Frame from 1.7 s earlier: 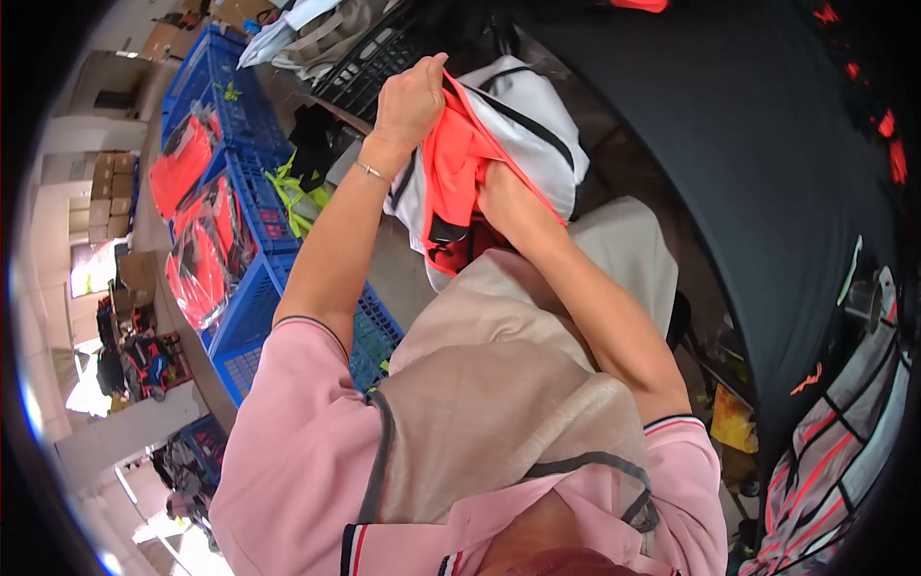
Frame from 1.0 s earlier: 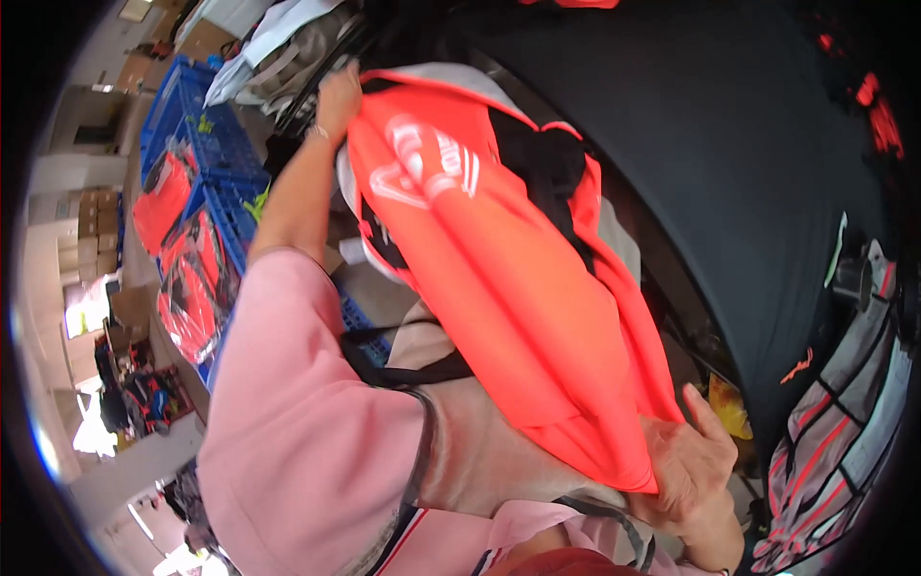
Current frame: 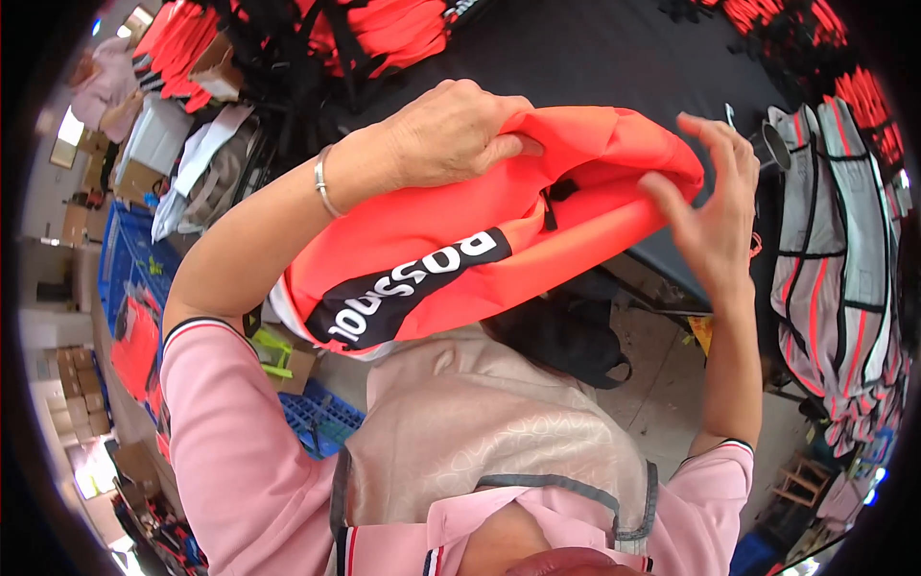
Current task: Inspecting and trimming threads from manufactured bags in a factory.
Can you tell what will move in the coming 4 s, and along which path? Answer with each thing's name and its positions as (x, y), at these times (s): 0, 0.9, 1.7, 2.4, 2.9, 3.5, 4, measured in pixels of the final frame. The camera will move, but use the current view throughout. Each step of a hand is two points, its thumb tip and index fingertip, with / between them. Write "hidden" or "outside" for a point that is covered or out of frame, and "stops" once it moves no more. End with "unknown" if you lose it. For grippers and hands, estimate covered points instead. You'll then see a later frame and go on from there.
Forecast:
neon red Rossignol backpack: (475, 238) (522, 245) (495, 254) (484, 279) (531, 256) (504, 263) (538, 240)
left hand: (520, 150)/(524, 119) (569, 128)/(620, 124) (497, 172)/(536, 132) (576, 201)/(599, 162) (606, 172)/(599, 136) (598, 188)/(590, 134) (613, 116)/(601, 80)
right hand: (655, 174)/(689, 124) (617, 206)/(632, 168) (622, 177)/(649, 146) (529, 267)/(530, 262) (546, 323)/(550, 316) (549, 261)/(548, 252) (604, 298)/(622, 288)

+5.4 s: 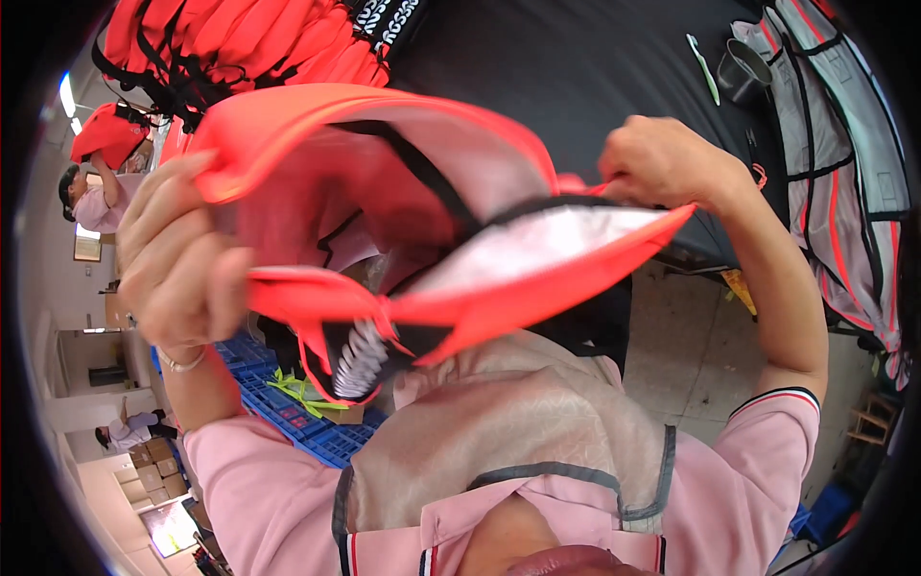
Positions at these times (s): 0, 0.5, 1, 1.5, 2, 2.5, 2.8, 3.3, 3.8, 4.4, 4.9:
neon red Rossignol backpack: (417, 230) (350, 262) (416, 262) (465, 291) (464, 242) (444, 231) (447, 224) (448, 168) (438, 198) (412, 212) (430, 202)
left hand: (268, 241)/(229, 254) (268, 13)/(284, 6) (518, 224)/(532, 171) (576, 237)/(579, 211) (553, 121)/(548, 106) (531, 104)/(536, 89) (505, 70)/(498, 51) (535, 332)/(497, 245) (441, 194)/(425, 183) (456, 262)/(447, 248) (534, 272)/(541, 194)
right hand: (616, 178)/(624, 170) (576, 94)/(608, 97) (633, 140)/(642, 136) (603, 255)/(616, 224) (596, 131)/(604, 123) (594, 91)/(596, 94) (607, 128)/(605, 119) (592, 102)/(597, 108) (534, 140)/(519, 91) (498, 226)/(516, 215) (474, 97)/(492, 120)

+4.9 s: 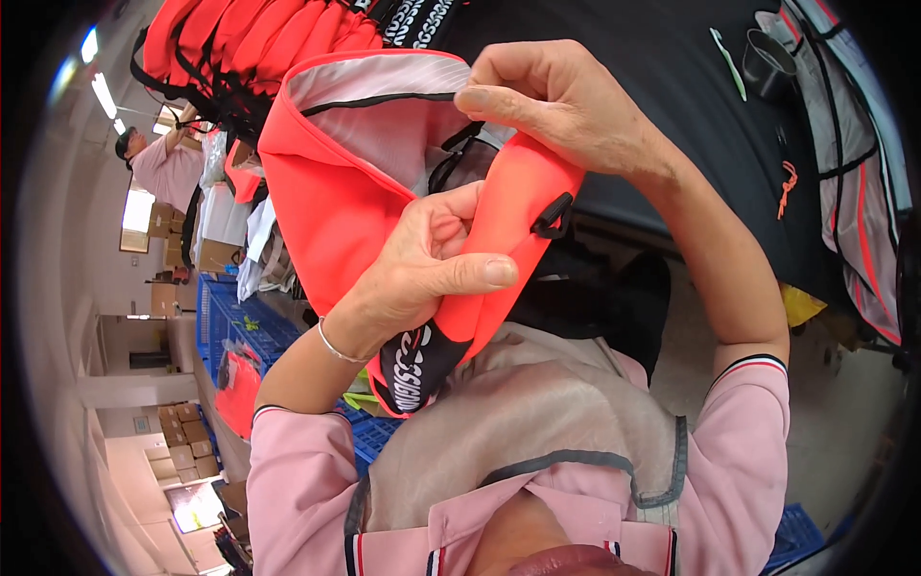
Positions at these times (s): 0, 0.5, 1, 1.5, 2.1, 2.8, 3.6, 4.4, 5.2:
neon red Rossignol backpack: (424, 202) (426, 209) (489, 247) (489, 308) (516, 266) (491, 229) (515, 268) (482, 279) (509, 229)
left hand: (512, 262)/(537, 190) (538, 287)/(547, 232) (501, 173)/(490, 125) (527, 196)/(533, 177) (534, 124)/(555, 113) (459, 81)/(456, 72) (549, 273)/(597, 201) (493, 242)/(456, 248) (459, 73)/(467, 103)
right hand: (458, 104)/(483, 123) (451, 129)/(469, 136) (543, 195)/(565, 194) (523, 105)/(540, 167) (587, 147)/(592, 140) (506, 70)/(500, 52) (578, 122)/(594, 174) (522, 203)/(513, 224) (534, 104)/(551, 131)

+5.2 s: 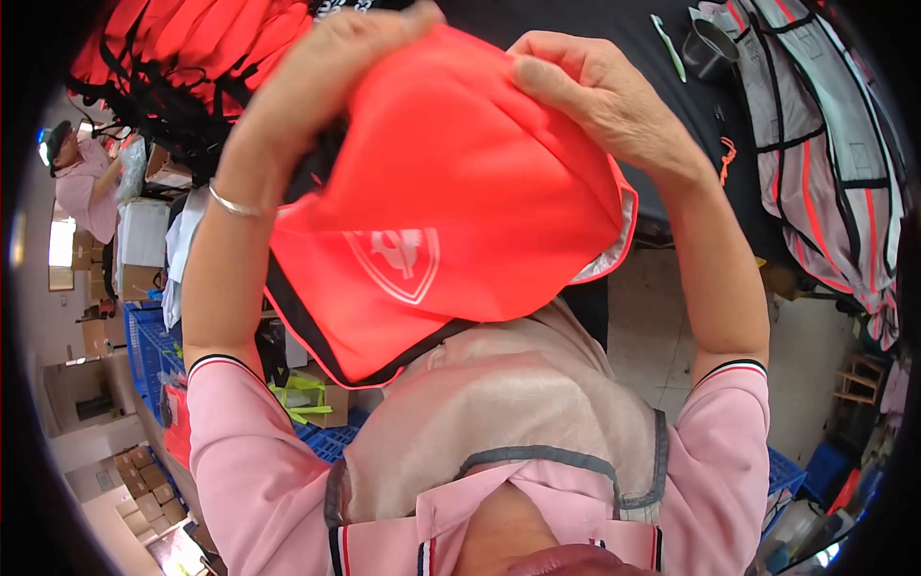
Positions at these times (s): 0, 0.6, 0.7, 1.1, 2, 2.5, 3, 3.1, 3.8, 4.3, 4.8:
neon red Rossignol backpack: (453, 216) (446, 179) (443, 180) (453, 188) (457, 206) (510, 166) (505, 161) (505, 161) (514, 147) (487, 142) (498, 71)
left hand: (422, 44)/(426, 79) outside outside (475, 77)/(471, 19) (460, 90)/(458, 55) (403, 60)/(400, 37) (334, 158)/(323, 136) (336, 147)/(334, 129) (551, 243)/(552, 227) (503, 243)/(509, 217) (509, 109)/(521, 112)
right hand: (504, 81)/(513, 111) (548, 218)/(539, 199) (553, 207)/(538, 192) (566, 210)/(554, 184) (653, 203)/(603, 179) (730, 59)/(687, 43) outside outside (611, 269)/(614, 209) (574, 275)/(576, 244) (612, 120)/(635, 131)

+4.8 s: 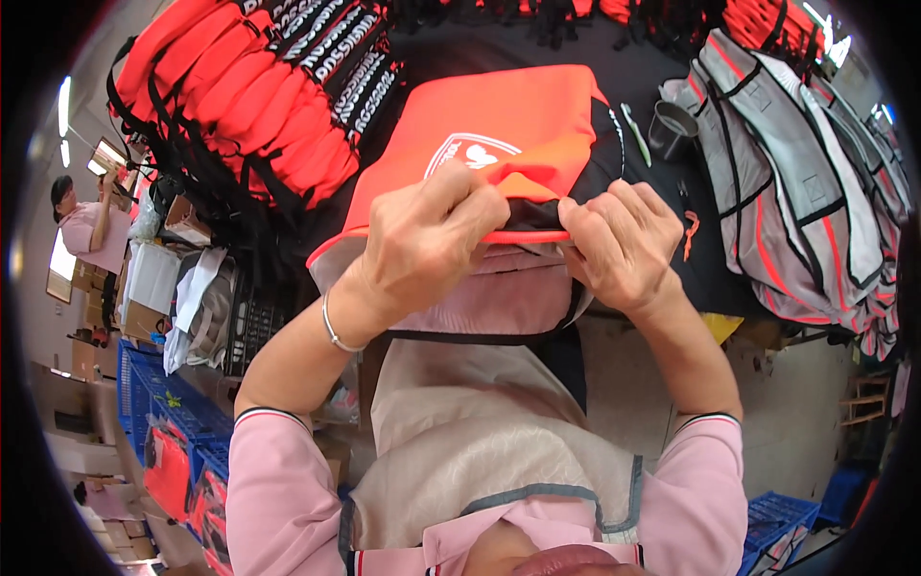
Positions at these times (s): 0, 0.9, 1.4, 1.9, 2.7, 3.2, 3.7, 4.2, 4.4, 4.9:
neon red Rossignol backpack: (482, 180) (511, 181) (500, 216) (504, 212) (519, 156) (512, 181) (496, 142) (472, 154) (478, 222) (483, 251)
left hand: (485, 214)/(491, 217) (424, 296)/(418, 259) (475, 348)/(485, 313) (441, 309)/(454, 288) (421, 110)/(418, 80) (467, 154)/(473, 131) (255, 78)/(247, 47) (235, 43)/(247, 17) (331, 69)/(338, 59) (514, 318)/(527, 279)
right hand: (564, 217)/(579, 224) (681, 136)/(701, 114) (535, 342)/(530, 254) (500, 318)/(504, 287) (582, 115)/(593, 117) (567, 122)/(557, 79) (697, 144)/(712, 106) outside (645, 56)/(633, 62) (563, 140)/(572, 127)

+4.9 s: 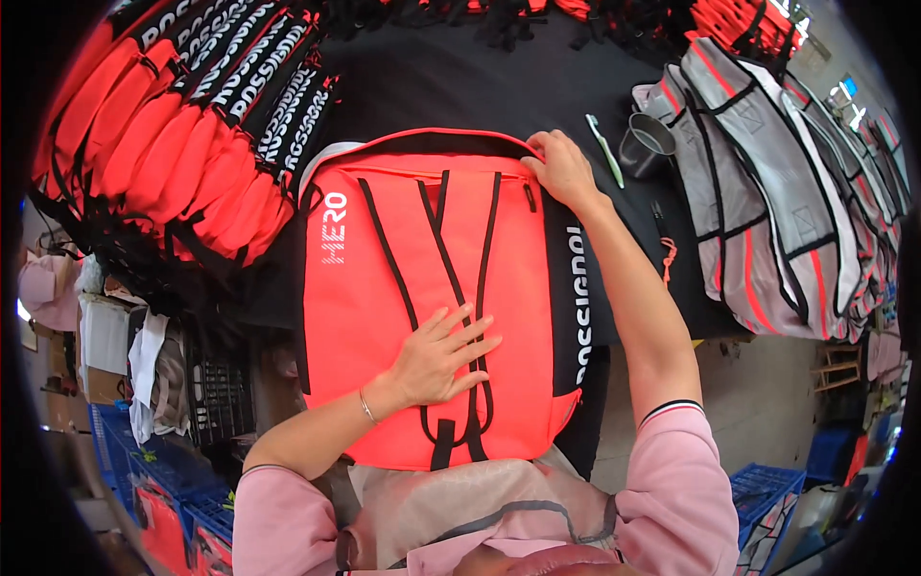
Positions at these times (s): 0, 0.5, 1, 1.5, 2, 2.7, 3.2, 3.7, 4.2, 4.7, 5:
neon red Rossignol backpack: (443, 295) (437, 284) (473, 314) (430, 341) (471, 340) (445, 292) (402, 303) (345, 405) (398, 369) (455, 408) (458, 399)
left hand: (486, 373)/(496, 331) (505, 145)/(532, 112) (479, 313)/(518, 290) (467, 447)/(463, 435) (520, 341)/(520, 335) (372, 127)/(379, 105) (340, 140)/(344, 108) (329, 399)/(288, 373) (419, 309)/(432, 232) (462, 335)/(409, 383) (498, 350)/(516, 278)
right hand: (526, 162)/(535, 145) (549, 160)/(543, 143) (581, 300)/(568, 274) (515, 457)/(527, 455) (490, 230)/(521, 275) (661, 166)/(645, 208) (379, 131)/(362, 99) (429, 396)/(435, 369) (469, 140)/(502, 175) (450, 205)/(512, 212) (445, 167)/(509, 205)

